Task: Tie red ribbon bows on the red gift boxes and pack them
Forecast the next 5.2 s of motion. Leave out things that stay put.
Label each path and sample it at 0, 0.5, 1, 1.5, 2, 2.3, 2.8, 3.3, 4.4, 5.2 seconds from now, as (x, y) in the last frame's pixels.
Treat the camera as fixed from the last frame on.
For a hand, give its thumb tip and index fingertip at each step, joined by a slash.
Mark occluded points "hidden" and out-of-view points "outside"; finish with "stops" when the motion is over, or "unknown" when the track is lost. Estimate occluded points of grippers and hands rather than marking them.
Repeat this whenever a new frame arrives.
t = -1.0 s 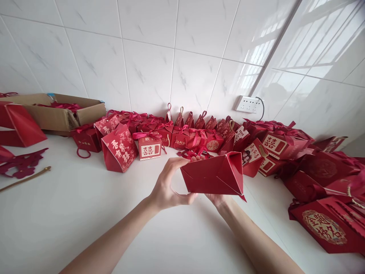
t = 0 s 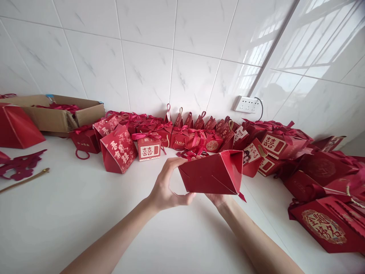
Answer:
red floral folding gift box: (213, 174) (213, 173) (213, 173) (213, 173) (212, 170) (204, 160) (199, 163) (198, 163) (198, 163) (196, 166)
right hand: (218, 166)/(213, 170) (217, 166)/(210, 166) (218, 165)/(208, 162) (218, 164)/(210, 165) (217, 163)/(212, 164) (215, 160)/(217, 161) (213, 161)/(212, 160) (213, 160)/(211, 157) (211, 161)/(211, 159) (212, 162)/(211, 161)

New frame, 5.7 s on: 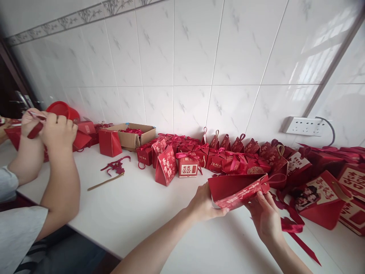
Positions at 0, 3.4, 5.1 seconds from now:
red floral folding gift box: (238, 191) (244, 179) (246, 196)
left hand: (228, 210)/(228, 184) (233, 210)/(232, 188) (208, 210)/(226, 198)
right hand: (256, 189)/(255, 187) (264, 189)/(267, 182) (270, 225)/(268, 212)

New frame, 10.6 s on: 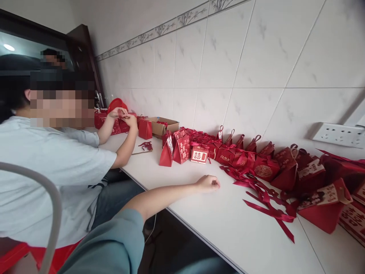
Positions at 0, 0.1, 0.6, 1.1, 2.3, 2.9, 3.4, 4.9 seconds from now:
red double-happiness gift box with cord handle: (200, 154) (200, 154) (200, 154) (200, 154) (218, 173) (216, 172) (220, 172) (219, 172)
red satin ribbon: (200, 145) (200, 145) (200, 145) (200, 145) (218, 161) (222, 163) stops
left hand: (221, 187)/(220, 188) (220, 187)/(220, 188) (221, 191)/(224, 192) (216, 188)/(220, 189) (212, 166)/(212, 147) (207, 157)/(207, 159) (211, 161)/(208, 165) (210, 159)/(210, 160)

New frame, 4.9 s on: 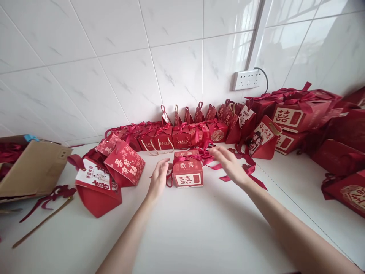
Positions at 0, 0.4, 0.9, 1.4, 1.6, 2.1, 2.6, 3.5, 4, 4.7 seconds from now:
red double-happiness gift box with cord handle: (188, 170) (189, 172) (194, 191) (193, 192) (193, 191) (193, 192) (191, 192) (189, 188) stops
red satin ribbon: (188, 158) (188, 162) (190, 179) (189, 180) (189, 180) (191, 179) (190, 179) stops
left hand: (169, 162)/(170, 160) (176, 171)/(173, 176) (169, 188)/(164, 190) (170, 185)/(166, 191) (171, 186)/(164, 190) (172, 185)/(165, 189) (173, 186)/(166, 191) (168, 183)/(162, 187) (169, 182)/(166, 186) (170, 185)/(163, 189)
right hand: (212, 148)/(211, 154) (201, 162)/(206, 170) (205, 167)/(213, 180) (203, 173)/(215, 182) (204, 175)/(215, 182) (204, 182)/(213, 186) (206, 189)/(211, 193) (208, 185)/(209, 184) (206, 181)/(215, 185) (209, 184)/(214, 186)

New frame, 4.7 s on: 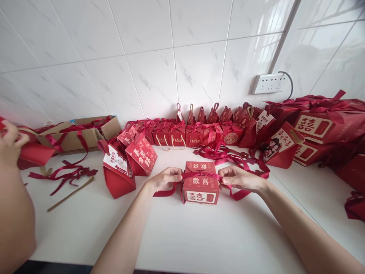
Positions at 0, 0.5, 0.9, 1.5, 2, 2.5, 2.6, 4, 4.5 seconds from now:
red double-happiness gift box with cord handle: (201, 183) (201, 186) (202, 188) (201, 186) (200, 184) (201, 184) (199, 185) (219, 194) (211, 195)
red satin ribbon: (201, 174) (201, 175) (201, 176) (200, 176) (201, 174) (201, 175) (199, 175) (219, 135) (212, 186)
left hand: (183, 178)/(176, 181) (185, 181)/(177, 183) (187, 183)/(183, 186) (184, 181)/(178, 183) (182, 179)/(173, 180) (182, 177)/(173, 179) (181, 173)/(173, 177) (186, 112)/(198, 117) (206, 178)/(192, 178)
right hand: (222, 182)/(226, 185) (217, 185)/(213, 194) unknown

